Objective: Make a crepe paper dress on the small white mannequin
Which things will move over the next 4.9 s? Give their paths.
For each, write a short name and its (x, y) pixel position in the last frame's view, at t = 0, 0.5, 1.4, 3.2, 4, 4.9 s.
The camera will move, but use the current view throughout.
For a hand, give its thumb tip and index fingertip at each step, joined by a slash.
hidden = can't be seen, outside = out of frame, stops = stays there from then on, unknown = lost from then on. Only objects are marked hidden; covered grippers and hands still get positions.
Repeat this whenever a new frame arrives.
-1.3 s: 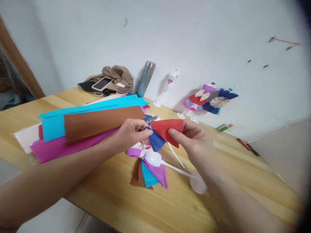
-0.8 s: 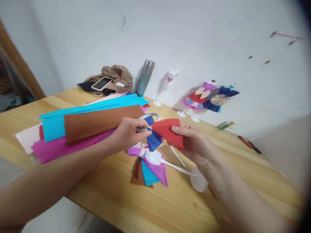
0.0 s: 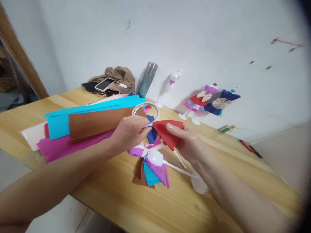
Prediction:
red crepe paper piece: (169, 133) (171, 132) (202, 142) (182, 224) stops
dark blue crepe paper piece: (152, 135) (151, 136) (139, 122) (146, 121) (157, 124) (156, 124)
white tape roll: (146, 115) (146, 114) (136, 109) (152, 101) (168, 100) (160, 96)
left hand: (148, 127)/(144, 131) (149, 127)/(145, 130) (137, 115)/(134, 118) (148, 108)/(146, 112) (160, 104)/(157, 116) (154, 116)/(156, 116)
right hand: (163, 124)/(159, 128) (158, 125)/(162, 130) (186, 134)/(187, 138) (181, 155)/(170, 143) (156, 122)/(158, 123) (156, 121)/(157, 123)

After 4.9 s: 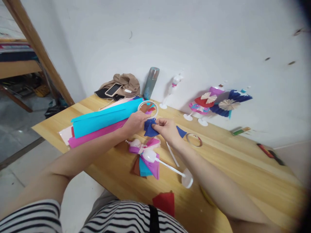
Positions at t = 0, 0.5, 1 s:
dark blue crepe paper piece: (151, 128) (167, 137) (181, 152)
white tape roll: (148, 110) (143, 115) (139, 119)
right hand: (151, 126)/(152, 128) (164, 130)/(167, 132) (178, 147)/(181, 147)

